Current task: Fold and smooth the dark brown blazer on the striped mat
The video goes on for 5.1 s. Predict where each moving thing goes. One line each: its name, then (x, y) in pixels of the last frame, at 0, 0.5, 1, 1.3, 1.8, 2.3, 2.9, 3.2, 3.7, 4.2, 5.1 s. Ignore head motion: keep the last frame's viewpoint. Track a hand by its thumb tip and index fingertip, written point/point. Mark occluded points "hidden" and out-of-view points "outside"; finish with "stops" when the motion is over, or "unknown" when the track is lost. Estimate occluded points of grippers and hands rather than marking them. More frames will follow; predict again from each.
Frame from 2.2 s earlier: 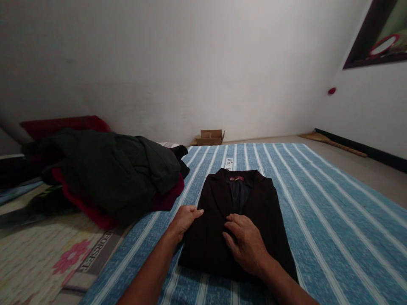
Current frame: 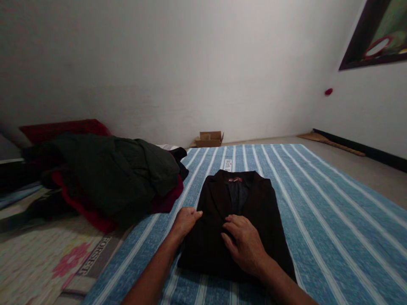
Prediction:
left hand: (203, 212)/(195, 221) (201, 212)/(194, 221) (201, 212)/(195, 222) (200, 212)/(195, 221) (221, 214)/(220, 206) (222, 219)/(218, 206) stops

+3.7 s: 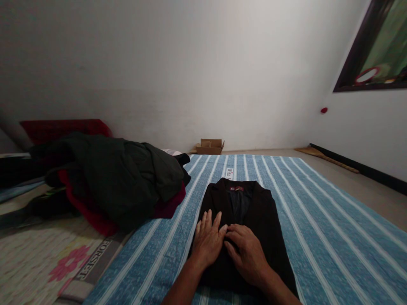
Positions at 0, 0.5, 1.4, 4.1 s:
dark brown blazer: (238, 230) (238, 230) (238, 230) (236, 223)

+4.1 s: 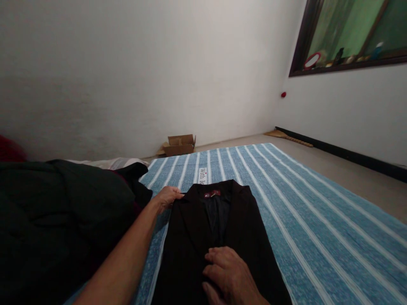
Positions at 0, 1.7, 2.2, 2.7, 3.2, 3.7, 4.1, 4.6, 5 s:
dark brown blazer: (216, 247) (217, 238) (214, 233) (213, 227) (214, 223) (214, 225) stops
right hand: (206, 290)/(202, 282) (190, 284)/(198, 274) unknown

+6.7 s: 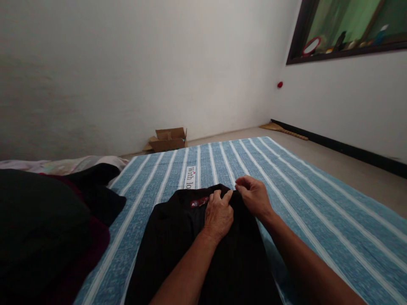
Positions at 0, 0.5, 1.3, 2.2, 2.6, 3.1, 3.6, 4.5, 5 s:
dark brown blazer: (202, 249) (201, 254) outside outside stops
left hand: (227, 206)/(232, 191) (226, 206)/(232, 192) (238, 258)/(234, 228) outside/(235, 254) (254, 303)/(235, 252) outside/(234, 253) outside/(233, 255) (227, 280)/(234, 262) (135, 290)/(147, 279)
right hand: (238, 187)/(234, 185) (234, 217)/(231, 198) (230, 217)/(235, 198) (260, 233)/(253, 216) outside outside outside outside outside

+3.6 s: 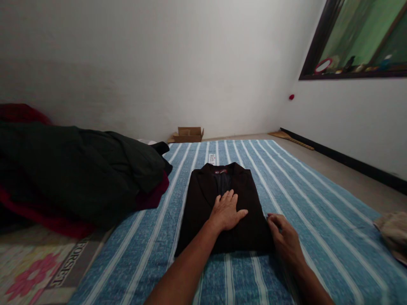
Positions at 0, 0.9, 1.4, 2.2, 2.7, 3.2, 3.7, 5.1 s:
left hand: (247, 210)/(237, 195) (235, 196)/(238, 195) (192, 193)/(196, 192) (197, 194)/(197, 196) (194, 191)/(193, 192) (194, 192)/(192, 188) (195, 201)/(190, 195) (195, 214)/(193, 220)
right hand: (269, 221)/(266, 223) (230, 243)/(231, 223) (211, 225)/(213, 211) (212, 227)/(213, 213) (212, 226)/(212, 214) (213, 227)/(213, 214) (214, 227)/(213, 214) (218, 240)/(210, 226)

